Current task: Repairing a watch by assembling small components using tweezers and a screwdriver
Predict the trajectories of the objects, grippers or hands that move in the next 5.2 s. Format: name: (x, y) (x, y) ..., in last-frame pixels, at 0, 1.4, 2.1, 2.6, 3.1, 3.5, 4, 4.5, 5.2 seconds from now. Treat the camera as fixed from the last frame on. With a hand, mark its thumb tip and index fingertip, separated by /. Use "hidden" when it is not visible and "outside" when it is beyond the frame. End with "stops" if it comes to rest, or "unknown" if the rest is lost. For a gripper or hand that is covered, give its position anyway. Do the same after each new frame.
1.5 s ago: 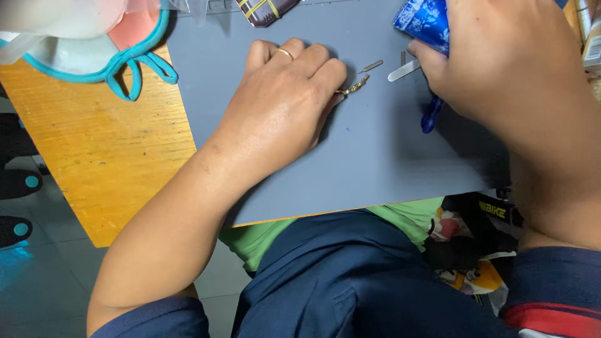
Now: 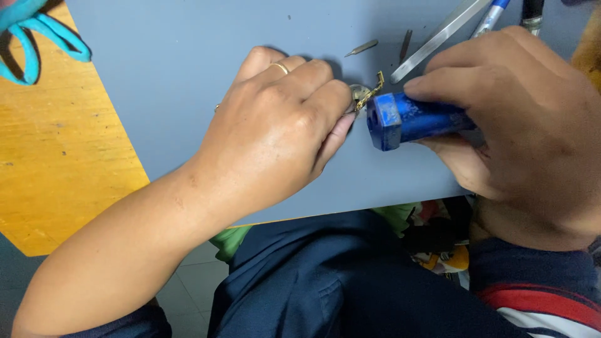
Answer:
blue hexagonal tool: (423, 118) (461, 109) (454, 140) (403, 156) (393, 157) (388, 146) (396, 148) (393, 128) (406, 146)
gold watch bracelet: (368, 95) (359, 96) (363, 94) (362, 119) (363, 116) (360, 112) (359, 112) (358, 100) (359, 119)
left hand: (347, 110)/(322, 117) (350, 105)/(329, 119) (339, 111)/(346, 111) (331, 130)/(325, 134) (337, 128)/(322, 132) (324, 125)/(320, 131) (299, 124)/(319, 126) (298, 121)/(317, 129) (313, 122)/(316, 134)
right hand: (396, 136)/(410, 86) (444, 114)/(461, 65) (433, 147)/(468, 100) (384, 166)/(423, 137) (381, 168)/(415, 143) (386, 157)/(402, 127) (407, 149)/(393, 128) (417, 138)/(386, 117) (431, 142)/(387, 118)

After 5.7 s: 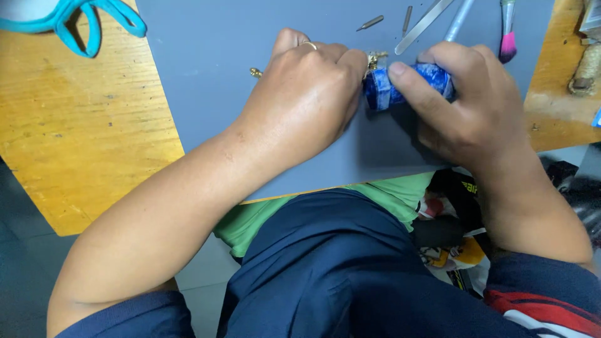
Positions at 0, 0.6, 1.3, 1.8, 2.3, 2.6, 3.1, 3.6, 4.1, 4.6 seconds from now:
blue hexagonal tool: (408, 86) (525, 28) (498, 24) stops
gold watch bracelet: (374, 60) (378, 61) (393, 16) outside (368, 19) (376, 28) (386, 39) (373, 15) outside outside
small metal pin punch: (372, 23) (372, 23) hidden hidden (404, 31) hidden hidden hidden (391, 48) (415, 39)
left hand: (342, 83)/(340, 92) (368, 69)/(371, 64) (380, 27)/(382, 31) outside (381, 31)/(374, 31) (387, 44)/(385, 44) (382, 44)/(375, 59) (383, 22)/(369, 43) (377, 13)/(382, 0) (380, 20)/outside
right hand: (426, 93)/(399, 74) (519, 53)/outside (464, 35)/outside (377, 18)/(393, 10) outside (428, 7)/(423, 11) (407, 33)/(402, 22) (403, 29)/(411, 13) (407, 35)/(422, 9) (419, 20)/(410, 15)

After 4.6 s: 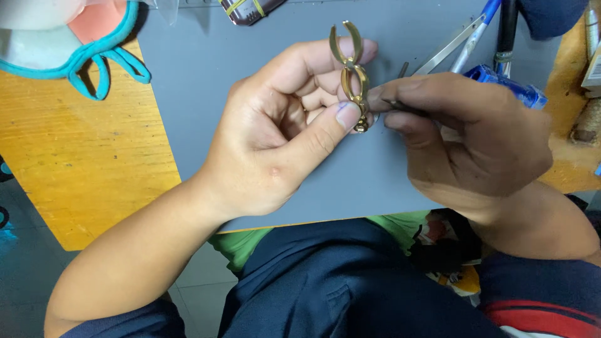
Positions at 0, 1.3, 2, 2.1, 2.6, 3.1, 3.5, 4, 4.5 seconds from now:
gold watch bracelet: (354, 83) (360, 98) (361, 110) (361, 110) (358, 117) (358, 129) (354, 131) (355, 130) (350, 114)
small metal pin punch: (402, 106) (382, 122) hidden hidden hidden hidden hidden hidden (409, 54)
left hand: (354, 115)/(362, 51) (358, 126)/(363, 66) (342, 113)/(362, 87) (341, 110)/(360, 92) (340, 110)/(365, 108) (334, 112)/(371, 118) (334, 114)/(371, 115) (340, 115)/(368, 115) (343, 105)/(362, 89)
right hand: (395, 110)/(390, 98) (389, 125)/(391, 114) (376, 121)/(376, 109) (375, 122)/(376, 111) (377, 121)/(379, 119) (379, 124)/(373, 118) (377, 115)/(376, 119) (378, 121)/(378, 118) (410, 50)/(413, 55)

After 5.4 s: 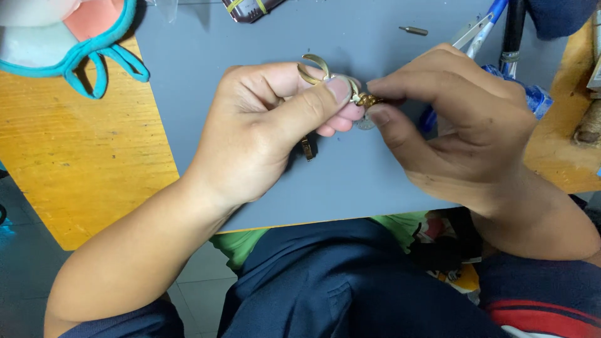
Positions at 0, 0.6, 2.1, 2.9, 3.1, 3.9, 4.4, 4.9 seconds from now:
gold watch bracelet: (349, 90) (351, 67) (365, 116) (362, 108) (360, 104) (360, 106) (359, 104) (368, 104)
dark metal pin punch: (405, 74) (405, 74) (387, 127) (379, 126) (375, 121) (373, 121) (371, 119) (386, 122)
left hand: (342, 89)/(354, 107) (344, 85)/(364, 88) (354, 104)/(364, 142) (348, 102)/(356, 133) (347, 102)/(355, 128) (347, 104)/(355, 126) (346, 107)/(354, 128) (352, 113)/(362, 131)
right hand: (372, 101)/(377, 86) (431, 42)/(429, 30) (379, 135)/(417, 136) (370, 123)/(393, 129) (370, 120)/(389, 127) (371, 122)/(387, 129) (371, 122)/(384, 129) (382, 122)/(402, 131)

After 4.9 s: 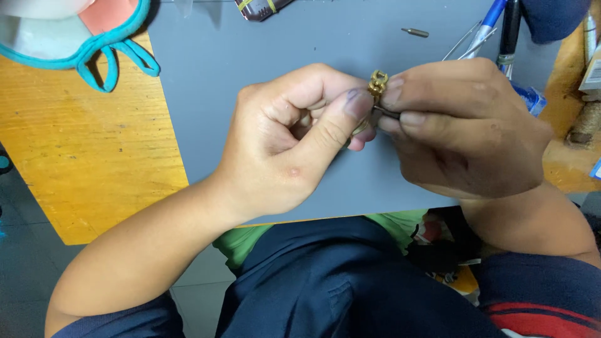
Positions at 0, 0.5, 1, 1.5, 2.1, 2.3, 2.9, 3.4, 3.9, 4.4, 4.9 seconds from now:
gold watch bracelet: (375, 92) (358, 90) (367, 107) (355, 113) (363, 83) (362, 88) (370, 96) (372, 96) stops
dark metal pin punch: (389, 113) (396, 111) (404, 110) (403, 113) (400, 109) (397, 111) (386, 116) stops
left hand: (359, 99)/(368, 119) (358, 99)/(368, 86) (366, 108)/(369, 108) (372, 119)/(354, 118) (366, 105)/(366, 102) (365, 110)/(365, 104) (368, 111)/(363, 113) (367, 111)/(359, 116) (366, 110)/(354, 121) stops
right hand: (386, 113)/(405, 120) (411, 111)/(445, 110) (400, 113)/(447, 93) (395, 118)/(440, 101) (395, 108)/(413, 94) (404, 100)/(408, 100) (400, 112)/(402, 106) (397, 114)/(400, 111) (393, 111)/(396, 109) stops

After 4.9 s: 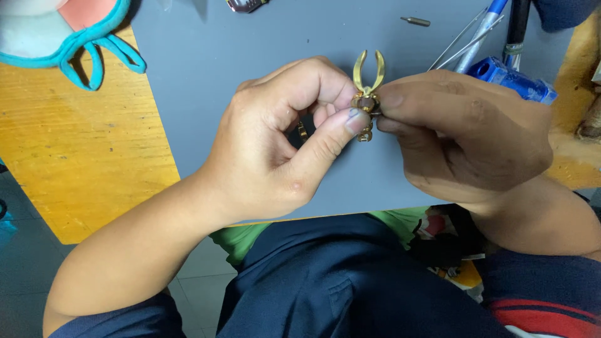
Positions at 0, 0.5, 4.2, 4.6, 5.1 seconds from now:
gold watch bracelet: (366, 99) (366, 98) (323, 82) (365, 118) (381, 97)
dark metal pin punch: (377, 115) hidden (422, 49) stops
left hand: (358, 112)/(347, 123) (357, 109)/(346, 120) (325, 106)/(309, 113) (342, 147)/(339, 152) (300, 140)/(306, 135)

